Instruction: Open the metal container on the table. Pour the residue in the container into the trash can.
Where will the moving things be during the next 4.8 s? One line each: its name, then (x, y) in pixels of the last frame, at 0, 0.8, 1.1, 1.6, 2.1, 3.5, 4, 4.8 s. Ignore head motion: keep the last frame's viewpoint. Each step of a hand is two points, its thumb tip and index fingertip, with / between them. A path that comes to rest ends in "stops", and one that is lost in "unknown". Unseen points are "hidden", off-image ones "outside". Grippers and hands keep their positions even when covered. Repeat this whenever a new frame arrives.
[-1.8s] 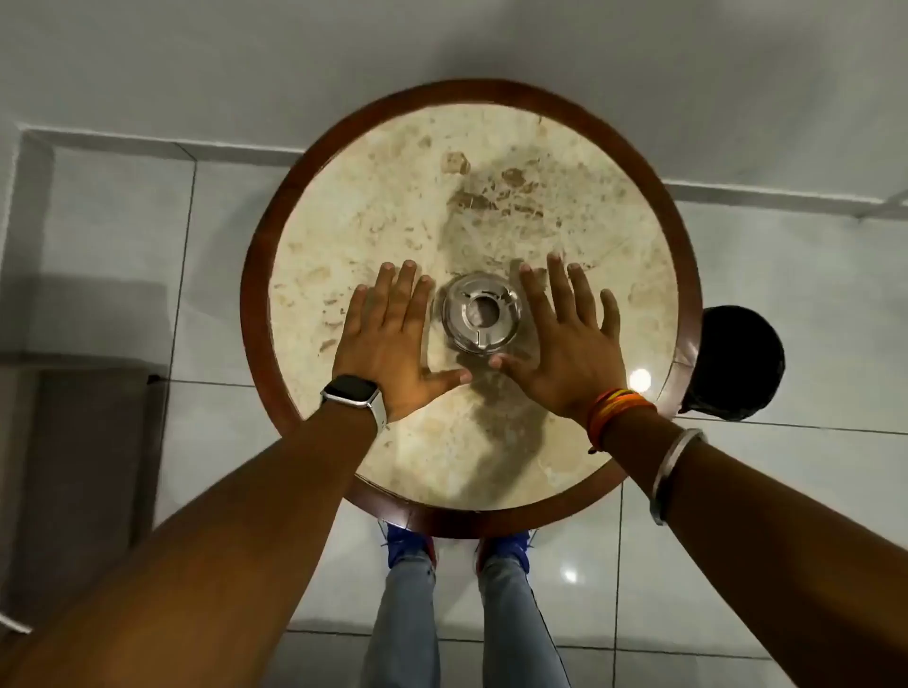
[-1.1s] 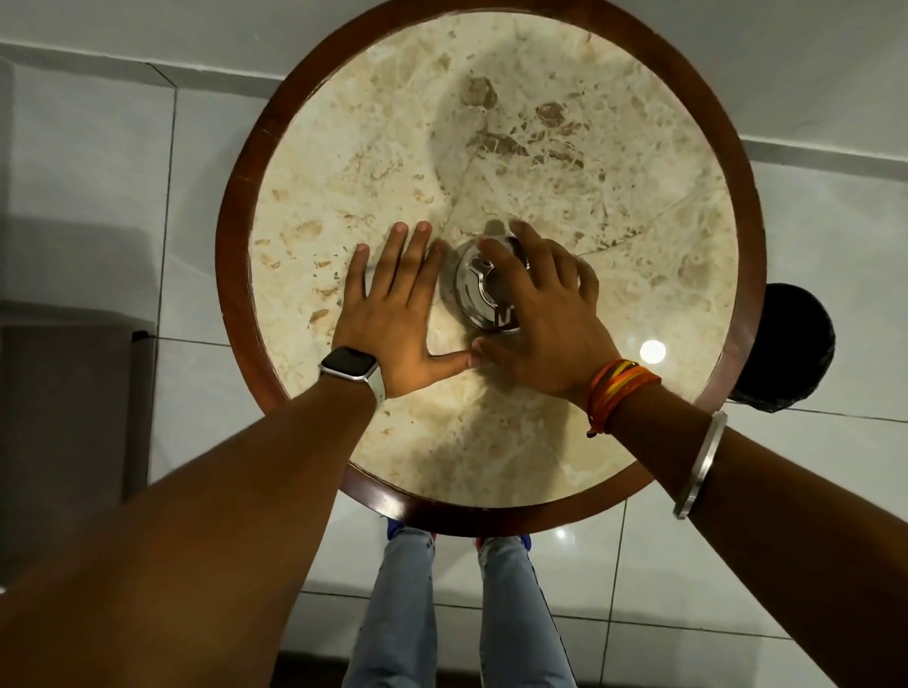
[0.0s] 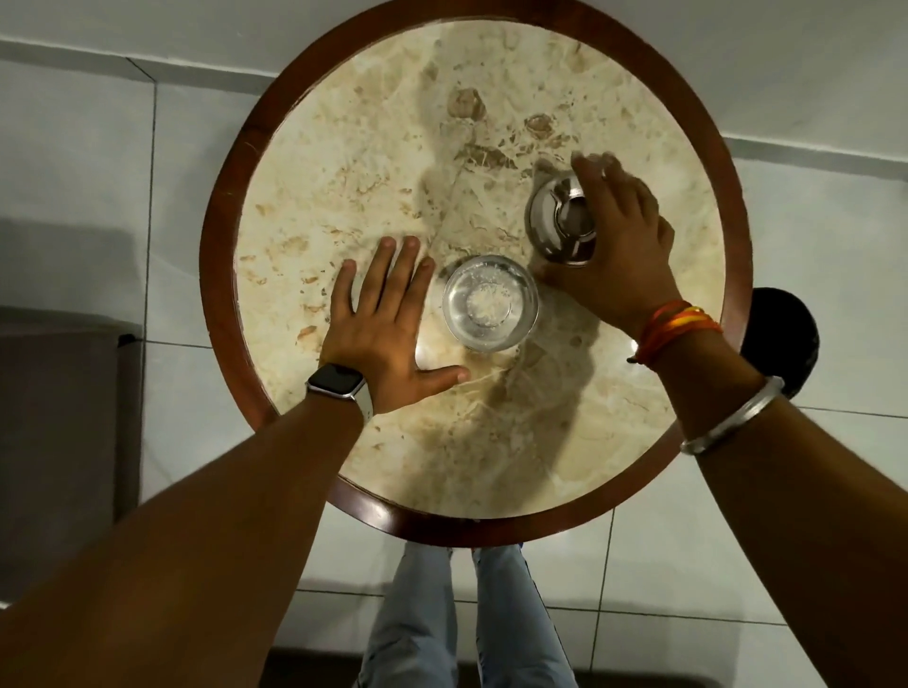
round steel ashtray bowl: (490, 302) (490, 302) (548, 307) (784, 313) (861, 344) (808, 341) (824, 338) (867, 339)
left hand: (467, 362)/(419, 254) (470, 362)/(420, 252) (519, 361)/(482, 257) (720, 336)/(702, 239) (763, 331)/(754, 244) (763, 331)/(746, 252) (837, 376)/(840, 303) (861, 409)/(906, 338)
right hand: (538, 264)/(583, 160) (471, 358)/(492, 236) (531, 359)/(573, 250) (734, 353)/(863, 270) (811, 372)/outside (781, 356)/(846, 314) (794, 351)/(885, 309) (832, 345)/outside

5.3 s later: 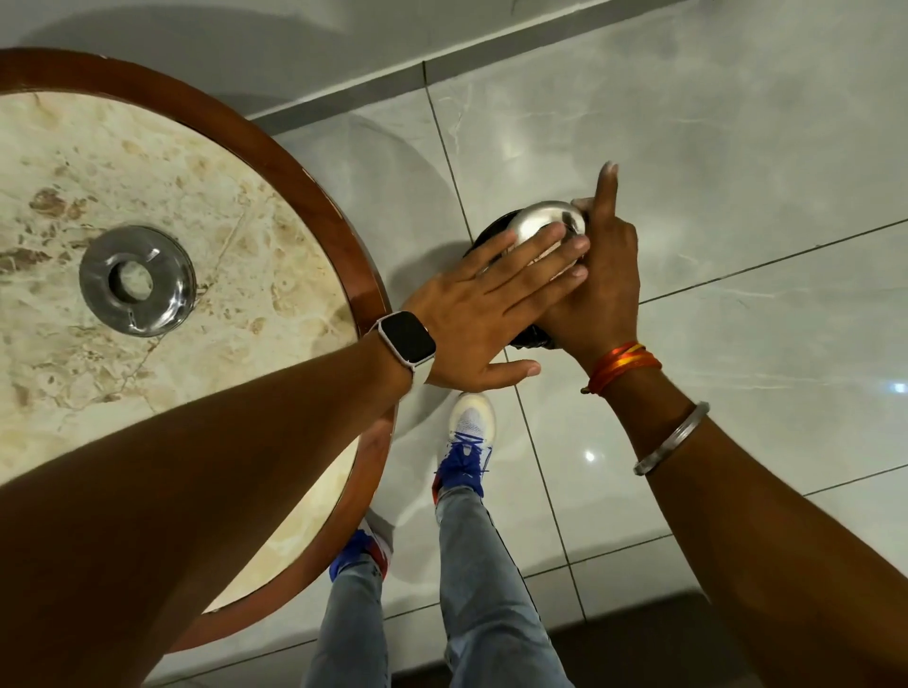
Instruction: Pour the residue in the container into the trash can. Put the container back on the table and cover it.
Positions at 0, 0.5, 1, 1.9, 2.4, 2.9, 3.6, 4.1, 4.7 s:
steel ashtray lid with center hole: (136, 281) (136, 281) (136, 281) (136, 281) (136, 281) (136, 281) (136, 281) (136, 281) (104, 263)
round steel ashtray bowl: (548, 244) (539, 241) (539, 249) (577, 244) (467, 262) (318, 323) (181, 376) (127, 403) (127, 403)
left hand: (538, 350)/(561, 251) (519, 344)/(555, 243) (526, 342)/(557, 242) (443, 280)/(409, 207) (360, 296)/(301, 230) (271, 358)/(218, 298) (135, 417)/(47, 376) (90, 440)/outside (87, 443)/outside
right hand: (513, 260)/(618, 175) (503, 263)/(606, 171) (508, 262)/(603, 176) (625, 230)/(540, 237) (515, 217)/(460, 235) (318, 261)/(334, 296) (167, 325)/(202, 351) (119, 336)/(143, 349) (44, 343)/(8, 230)

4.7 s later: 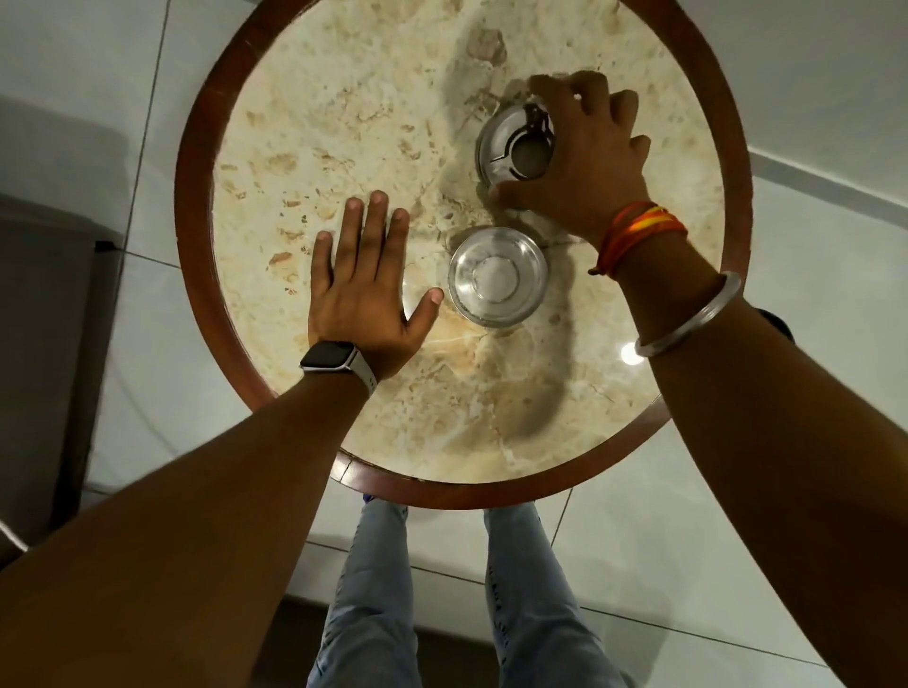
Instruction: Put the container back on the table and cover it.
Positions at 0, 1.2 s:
steel ashtray lid with center hole: (528, 152) (494, 273)
right hand: (489, 191)/(532, 89) (472, 321)/(498, 217)

